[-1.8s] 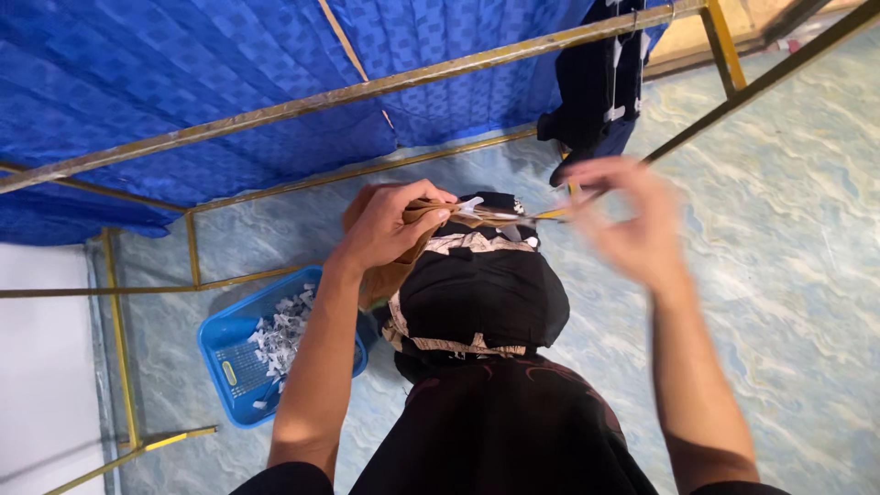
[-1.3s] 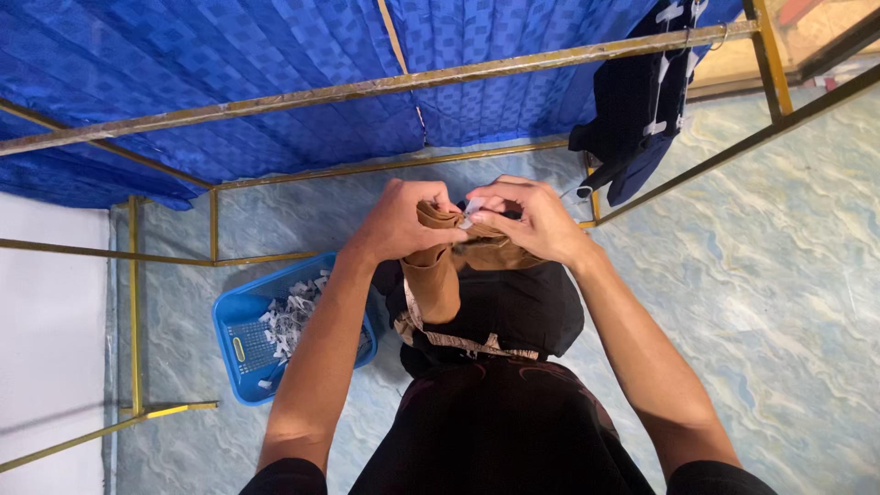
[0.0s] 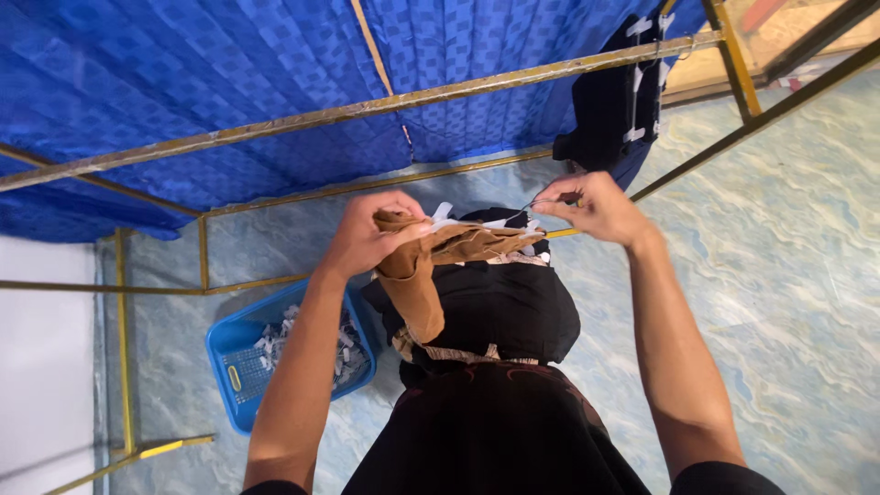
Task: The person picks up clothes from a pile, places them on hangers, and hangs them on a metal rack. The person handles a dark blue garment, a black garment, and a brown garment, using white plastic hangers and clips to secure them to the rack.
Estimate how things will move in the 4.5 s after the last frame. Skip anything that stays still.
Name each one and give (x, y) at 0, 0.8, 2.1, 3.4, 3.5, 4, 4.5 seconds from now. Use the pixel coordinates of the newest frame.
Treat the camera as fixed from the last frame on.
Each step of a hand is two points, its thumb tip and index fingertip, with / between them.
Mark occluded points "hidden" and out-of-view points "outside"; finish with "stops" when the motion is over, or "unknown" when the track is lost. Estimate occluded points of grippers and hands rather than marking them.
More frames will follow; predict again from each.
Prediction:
brown shorts: (429, 261) (523, 243) (619, 194) (587, 136) stops
white clip hanger: (484, 223) (518, 224) (652, 142) (619, 105) stops
left hand: (428, 229)/(421, 223) (486, 259)/(481, 225) (624, 182)/(624, 175) (493, 251)/(495, 247) (479, 283)/(471, 276) (467, 342)/(464, 318) (468, 309)/(468, 292)
right hand: (537, 213)/(534, 206) (521, 221)/(523, 214) (617, 205)/(621, 196) (554, 262)/(551, 258) (526, 293)/(524, 286) (525, 337)/(523, 318) (527, 302)/(526, 292)

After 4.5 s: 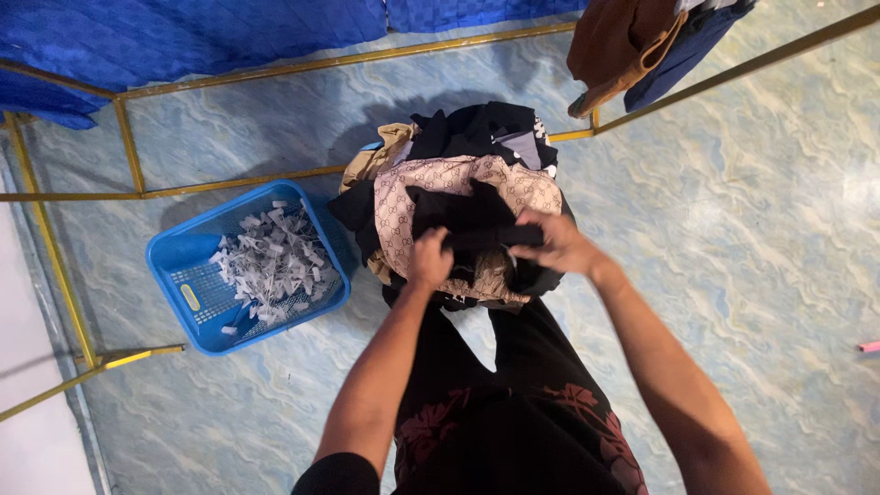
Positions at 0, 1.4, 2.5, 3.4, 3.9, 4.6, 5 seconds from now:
black shorts: (478, 231) (584, 189) (486, 220) (427, 225) (362, 258) (372, 273) (394, 255)
left hand: (446, 250)/(448, 228) (559, 249)/(546, 200) (481, 223)/(464, 212) (368, 194)/(360, 195) (319, 252)/(313, 247) (324, 272)/(308, 233) (353, 265)/(352, 256)
right hand: (518, 253)/(518, 240) (576, 125)/(573, 143) (496, 230)/(504, 199) (434, 242)/(452, 222) (341, 286)/(351, 235) (361, 243)/(361, 234) (411, 241)/(405, 242)

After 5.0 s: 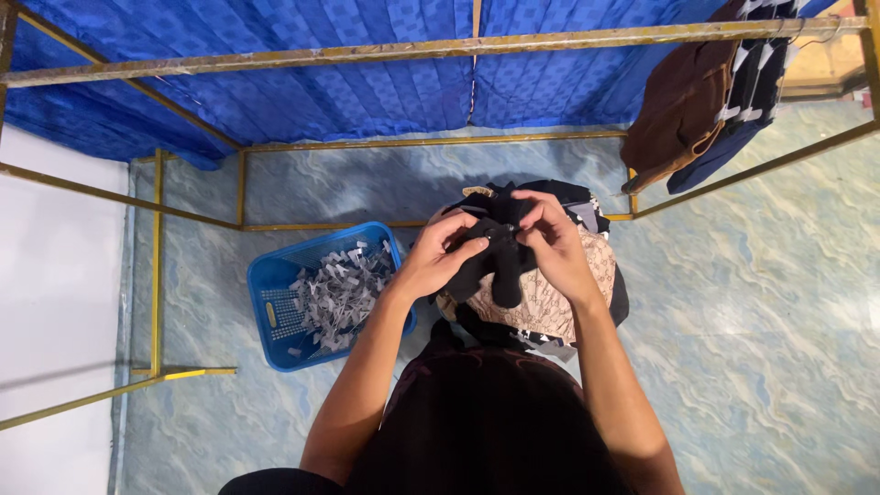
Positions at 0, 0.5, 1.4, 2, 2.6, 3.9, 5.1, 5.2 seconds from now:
black shorts: (495, 254) (484, 264) (520, 262) (531, 256) (538, 265) (522, 257) (509, 257) (503, 258)
left hand: (484, 244)/(481, 239) (469, 221)/(469, 223) (510, 226)/(512, 220) (528, 232)/(523, 217) (535, 245)/(536, 238) (514, 247)/(497, 217) (492, 256)/(477, 224) (467, 268)/(455, 225)
right hand: (527, 233)/(525, 230) (518, 233)/(512, 216) (532, 231)/(523, 208) (541, 228)/(543, 216) (551, 231)/(545, 216) (536, 242)/(533, 225) (546, 247)/(541, 219) (552, 246)/(553, 228)

